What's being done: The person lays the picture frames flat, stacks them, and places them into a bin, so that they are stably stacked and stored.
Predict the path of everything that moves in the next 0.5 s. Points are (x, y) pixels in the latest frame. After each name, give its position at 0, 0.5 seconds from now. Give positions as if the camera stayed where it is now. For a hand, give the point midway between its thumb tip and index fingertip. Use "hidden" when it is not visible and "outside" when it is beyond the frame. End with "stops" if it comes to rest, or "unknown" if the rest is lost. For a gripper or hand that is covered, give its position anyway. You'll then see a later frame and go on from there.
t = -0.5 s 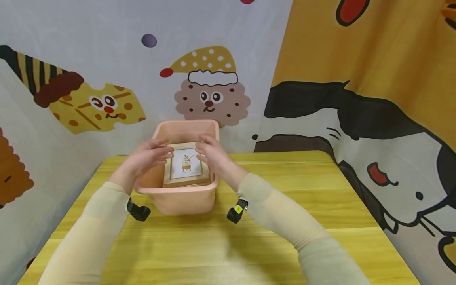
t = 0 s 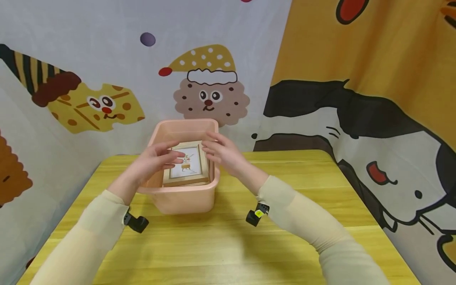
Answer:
left hand: (179, 147) (185, 163)
right hand: (207, 138) (227, 157)

